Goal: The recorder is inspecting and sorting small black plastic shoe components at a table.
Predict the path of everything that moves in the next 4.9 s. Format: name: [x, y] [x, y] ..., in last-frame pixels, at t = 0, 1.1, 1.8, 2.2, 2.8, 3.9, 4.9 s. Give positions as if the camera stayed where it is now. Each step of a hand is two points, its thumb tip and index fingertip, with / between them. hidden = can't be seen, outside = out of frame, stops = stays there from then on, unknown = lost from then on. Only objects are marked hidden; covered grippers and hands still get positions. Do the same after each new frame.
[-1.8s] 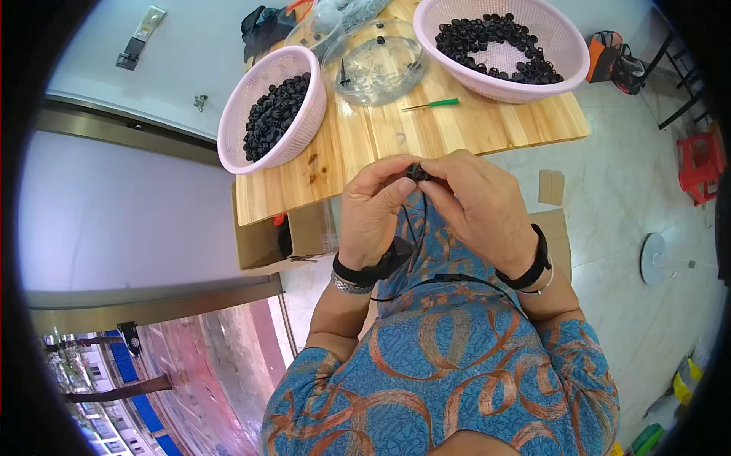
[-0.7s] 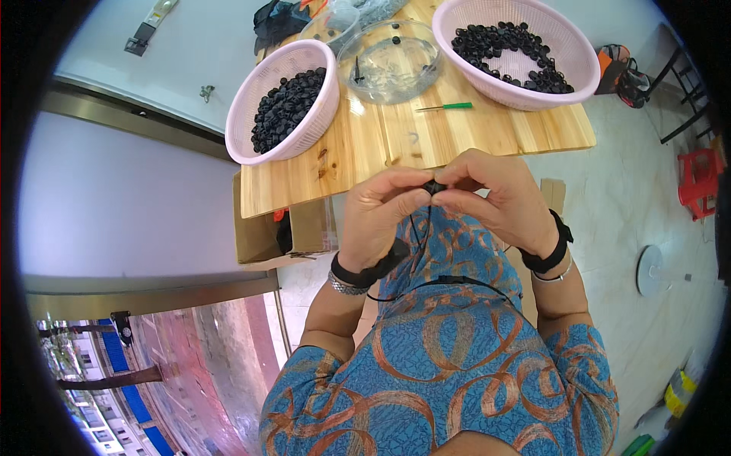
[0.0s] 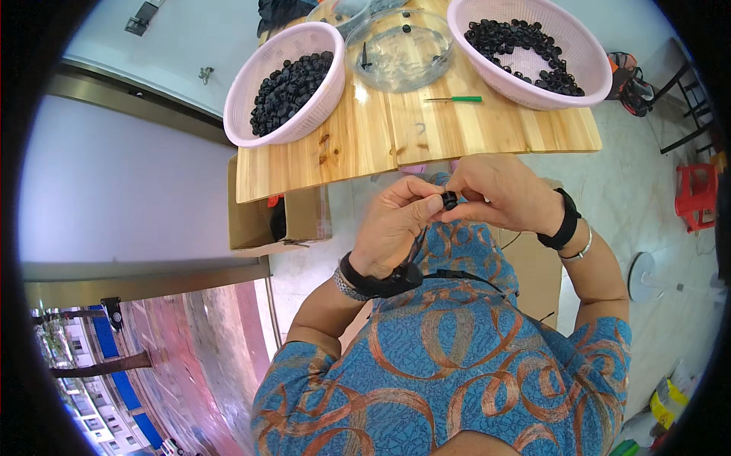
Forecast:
small black plastic insert: hidden hidden hidden hidden outside [371, 197] [374, 144]
left hand: [432, 200]/[436, 195] [247, 80]/[253, 70] [350, 17]/[351, 16] [348, 31]/[347, 26] outside [362, 199]/[371, 191] [364, 149]/[372, 138]
right hand: [454, 219]/[462, 193] [460, 162]/[457, 149] [469, 159]/[468, 148] [468, 162]/[467, 148] [464, 155]/[465, 145] [394, 68]/[391, 64] [392, 43]/[401, 40]

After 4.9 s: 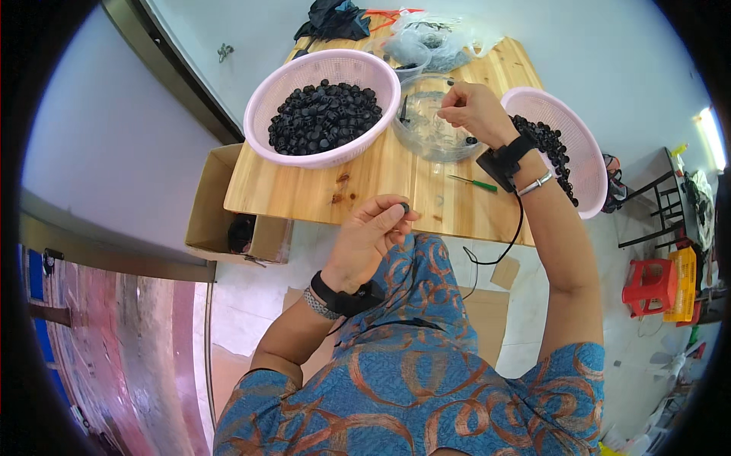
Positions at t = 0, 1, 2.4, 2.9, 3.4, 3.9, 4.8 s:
small black plastic insert: [404, 207] hidden [470, 148] [473, 174] [474, 184] [474, 187] [470, 190]
tiny metal spring clip: [437, 115] [456, 114] [485, 148] [484, 181] [485, 189] [484, 190] [475, 185]
left hand: [394, 209]/[404, 200] [452, 117]/[453, 117] [469, 155]/[477, 136] [468, 181]/[472, 164] [471, 197]/[476, 175] [472, 199]/[476, 178] [460, 198]/[464, 181]
right hand: [442, 113]/[451, 113] [463, 123]/[468, 118] [495, 156]/[498, 152] [500, 187]/[506, 185] [499, 198]/[509, 196] [497, 201]/[507, 195] [499, 189]/[486, 177]

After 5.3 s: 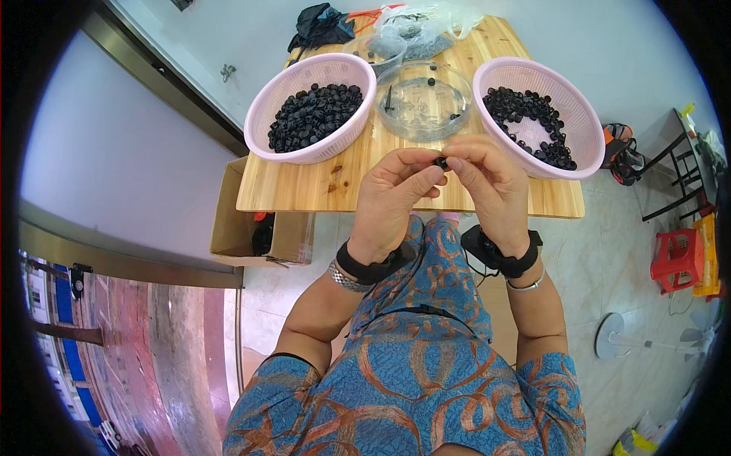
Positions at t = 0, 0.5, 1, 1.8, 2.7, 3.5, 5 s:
small black plastic insert: [441, 163] [443, 164] [440, 157] [452, 176] [479, 144] [470, 178] [479, 205]
round black plastic housing: hidden hidden hidden hidden [495, 159] [467, 196] [433, 199]
left hand: [433, 172]/[432, 155] [432, 167]/[438, 156] [430, 162]/[439, 152] [440, 178]/[447, 168] [470, 153]/[477, 139] [457, 183]/[472, 173] [427, 201]/[435, 192]
right hand: [456, 163]/[451, 153] [456, 171]/[451, 154] [529, 129]/[523, 115] [519, 131]/[512, 126] [508, 169]/[509, 161] [470, 195]/[473, 177] [484, 214]/[478, 195]

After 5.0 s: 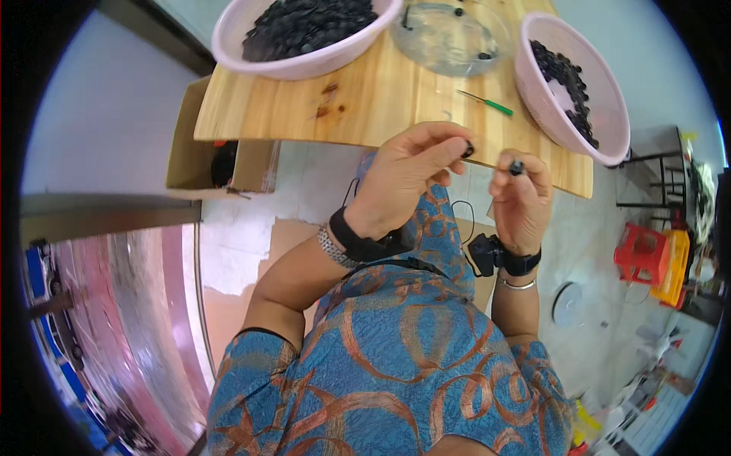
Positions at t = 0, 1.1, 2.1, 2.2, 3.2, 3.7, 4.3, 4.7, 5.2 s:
small black plastic insert: [516, 168] [506, 173] [504, 167] [505, 168] [511, 178] [513, 179] [516, 183] [521, 184] [526, 187]
round black plastic housing: [468, 149] [497, 167] [476, 155] [476, 155] [487, 164] [490, 166] [490, 167] [495, 168] [501, 170]
left hand: [462, 150]/[470, 140] [494, 177]/[502, 153] [464, 159]/[476, 141] [465, 159]/[477, 142] [476, 166]/[488, 146] [480, 168]/[490, 149] [477, 163]/[492, 152] [481, 164]/[497, 153] [487, 166]/[504, 156]
right hand: [522, 180]/[517, 156] [507, 187]/[512, 163] [501, 177]/[514, 158] [501, 178]/[515, 160] [505, 190]/[524, 177] [510, 192]/[527, 184] [513, 196]/[527, 186] [516, 196]/[531, 188] [522, 200]/[537, 193]

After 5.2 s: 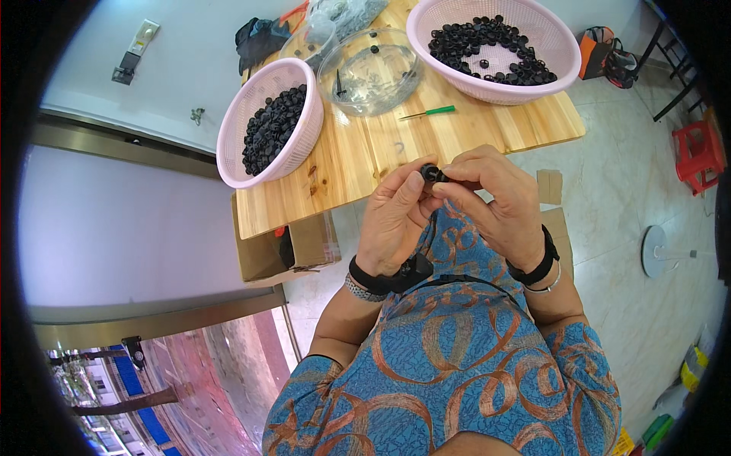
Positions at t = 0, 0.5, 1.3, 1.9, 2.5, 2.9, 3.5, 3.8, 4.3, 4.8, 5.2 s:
small black plastic insert: [442, 177] [448, 176] [459, 180] [455, 186] [451, 205] [442, 196] [436, 192] [429, 178] hidden hidden hidden
round black plastic housing: [429, 172] [437, 173] [449, 175] [450, 185] [448, 205] [440, 196] [436, 192] [429, 178] hidden hidden hidden
left hand: [411, 177]/[429, 158] [418, 176]/[436, 160] [432, 181]/[445, 162] [440, 193]/[447, 172] [439, 212]/[448, 195] [424, 198]/[444, 180] [420, 194]/[437, 182] [412, 180]/[428, 169] [238, 135]/[245, 119] [291, 48]/[295, 46] [317, 62]/[317, 60]
right hand: [447, 189]/[455, 175] [455, 190]/[464, 176] [464, 192]/[474, 177] [459, 200]/[470, 186] [447, 226]/[455, 201] [438, 214]/[454, 194] [435, 203]/[452, 199] [429, 189]/[442, 183] [428, 188]/[434, 182] [433, 162]/[440, 160] [449, 164]/[457, 161]

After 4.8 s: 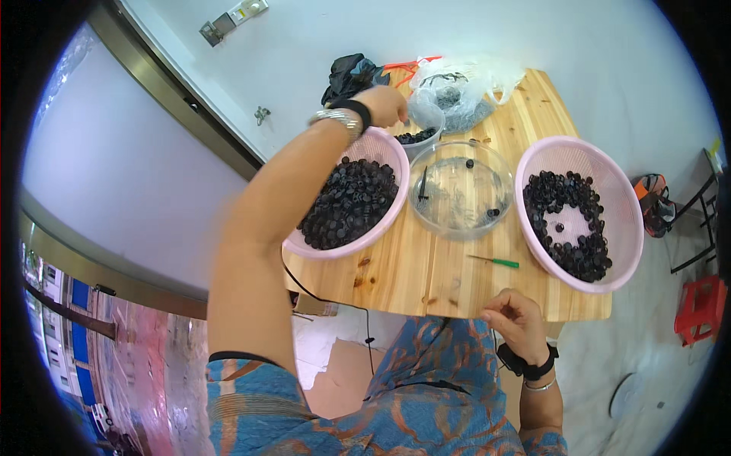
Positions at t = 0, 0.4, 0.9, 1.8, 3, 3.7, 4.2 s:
small black plastic insert: hidden hidden hidden hidden [392, 304] [404, 301] [450, 303]
left hand: [393, 118]/[396, 117] [404, 136]/[404, 134] [415, 133]/[417, 128] [410, 109]/[402, 108] [382, 303]/[393, 295] [389, 304]/[402, 298] [439, 309]/[449, 296]
right hand: [483, 315]/[488, 313] [493, 316]/[499, 314] [493, 316]/[499, 316] [465, 160]/[470, 157] [465, 172]/[465, 170] [439, 153]/[437, 140] [464, 303]/[462, 302]

